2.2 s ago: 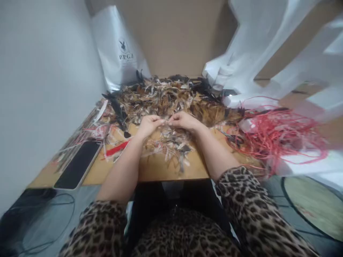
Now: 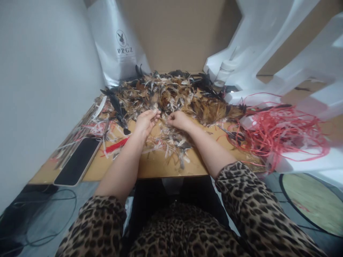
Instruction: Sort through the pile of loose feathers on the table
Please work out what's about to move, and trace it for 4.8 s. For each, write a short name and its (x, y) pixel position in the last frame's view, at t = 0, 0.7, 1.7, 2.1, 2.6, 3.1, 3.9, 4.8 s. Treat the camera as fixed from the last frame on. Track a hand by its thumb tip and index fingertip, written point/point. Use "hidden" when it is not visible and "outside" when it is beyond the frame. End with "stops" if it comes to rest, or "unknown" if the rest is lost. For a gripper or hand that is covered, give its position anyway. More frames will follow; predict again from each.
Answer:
small bunch of brown and grey feathers: (156, 106) (161, 110) (161, 109) (159, 108) (162, 110) (162, 110) (161, 111) (160, 108)
left hand: (158, 112)/(158, 111) (162, 115)/(163, 115) (164, 116)/(163, 118) (161, 114)/(162, 115) (163, 116)/(164, 116) (164, 117)/(165, 117) (164, 117)/(165, 116) (162, 114)/(162, 114)
right hand: (167, 123)/(168, 123) (167, 109)/(169, 111) (171, 115)/(171, 116) (172, 118)/(172, 120) (167, 109)/(168, 111) (166, 109)/(167, 111) (164, 112)/(167, 113) (178, 121)/(179, 121)

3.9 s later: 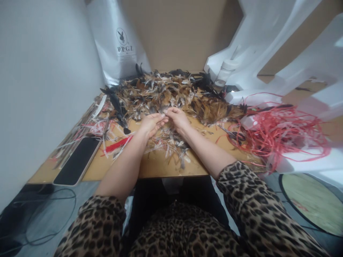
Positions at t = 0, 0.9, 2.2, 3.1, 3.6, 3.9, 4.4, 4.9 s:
small bunch of brown and grey feathers: (162, 110) (160, 107) (161, 107) (162, 109) (156, 105) (154, 105) (155, 105) (157, 106)
cream and tan feather: hidden hidden hidden hidden hidden hidden (168, 106) (164, 113)
left hand: (165, 116)/(166, 116) (162, 113)/(163, 114) (162, 115)/(164, 112) (165, 116)/(166, 116) (159, 111)/(159, 112) (157, 111)/(158, 111) (159, 112)/(159, 112) (160, 112)/(160, 113)
right hand: (164, 111)/(167, 112) (179, 120)/(180, 120) (167, 111)/(169, 112) (165, 112)/(167, 113) (170, 112)/(170, 113) (167, 122)/(169, 119) (173, 106)/(173, 108) (168, 114)/(168, 115)

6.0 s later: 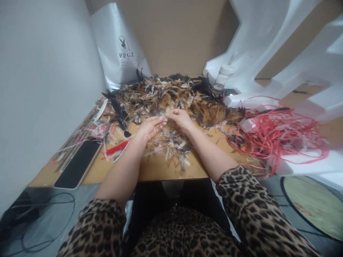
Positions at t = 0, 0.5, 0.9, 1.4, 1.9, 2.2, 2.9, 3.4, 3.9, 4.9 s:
small bunch of brown and grey feathers: (162, 112) (161, 113) (154, 107) (155, 109) (162, 113) (160, 112) (161, 113) (161, 112) (162, 112) (158, 109)
left hand: (163, 119)/(164, 118) (165, 120)/(165, 120) (156, 115)/(157, 115) (157, 115)/(157, 116) (164, 120)/(165, 119) (162, 120)/(163, 118) (163, 119)/(164, 119) (163, 119)/(164, 118) (164, 119)/(165, 119) (161, 117)/(161, 118)
right hand: (166, 114)/(168, 116) (165, 115)/(167, 117) (169, 121)/(167, 119) (169, 118)/(169, 118) (168, 113)/(169, 114) (172, 109)/(173, 112) (167, 114)/(168, 115) (166, 115)/(167, 115) (165, 114)/(167, 115) (181, 103)/(181, 105)

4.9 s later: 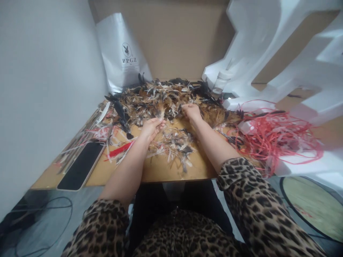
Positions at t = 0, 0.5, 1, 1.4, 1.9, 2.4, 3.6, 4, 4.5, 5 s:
small bunch of brown and grey feathers: (161, 112) (160, 112) (158, 112) (159, 112) (157, 110) (157, 110) (167, 115) stops
left hand: (163, 120)/(164, 120) (162, 119)/(162, 120) (160, 119)/(161, 119) (162, 120)/(161, 119) (160, 118)/(161, 117) (159, 117)/(159, 115) (168, 122)/(168, 123) stops
right hand: (182, 106)/(182, 108) (175, 113)/(175, 116) (184, 119)/(180, 116) (171, 124)/(173, 122) (180, 120)/(178, 119) (181, 111)/(180, 111) (176, 114)/(177, 116) (176, 114)/(177, 116) (171, 118)/(173, 119) (171, 119)/(174, 120)

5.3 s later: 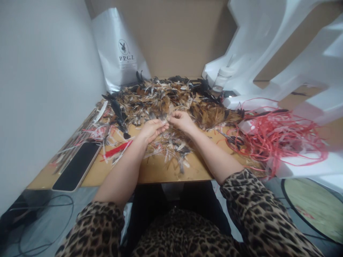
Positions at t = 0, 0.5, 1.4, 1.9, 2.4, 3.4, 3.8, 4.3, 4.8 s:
small bunch of brown and grey feathers: (165, 115) (165, 115) (165, 116) (165, 115) (157, 111) (159, 112) (165, 113) (162, 111) (163, 111)
left hand: (166, 123)/(166, 124) (167, 123)/(167, 125) (169, 126)/(169, 130) (170, 126)/(171, 127) (159, 116)/(160, 119) (161, 119)/(162, 119) (165, 121)/(167, 120) (162, 119)/(163, 118) (163, 118)/(163, 120)
right hand: (168, 119)/(171, 121) (168, 121)/(170, 121) (166, 122)/(174, 124) (166, 121)/(176, 124) (173, 116)/(172, 115) (175, 112)/(176, 114) (168, 115)/(170, 116) (170, 113)/(171, 114) (171, 115)/(170, 118)

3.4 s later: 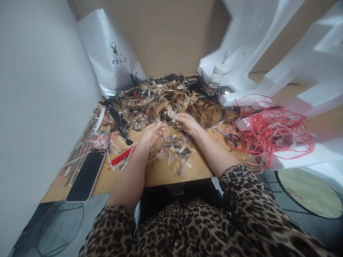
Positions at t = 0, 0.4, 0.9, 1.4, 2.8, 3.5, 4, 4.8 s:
right hand: (175, 118)/(176, 118) (168, 121)/(170, 121) (170, 119)/(170, 119) (171, 121)/(170, 123) (175, 117)/(175, 118) (174, 122)/(173, 124) (174, 124)/(175, 126) (167, 124)/(166, 124)

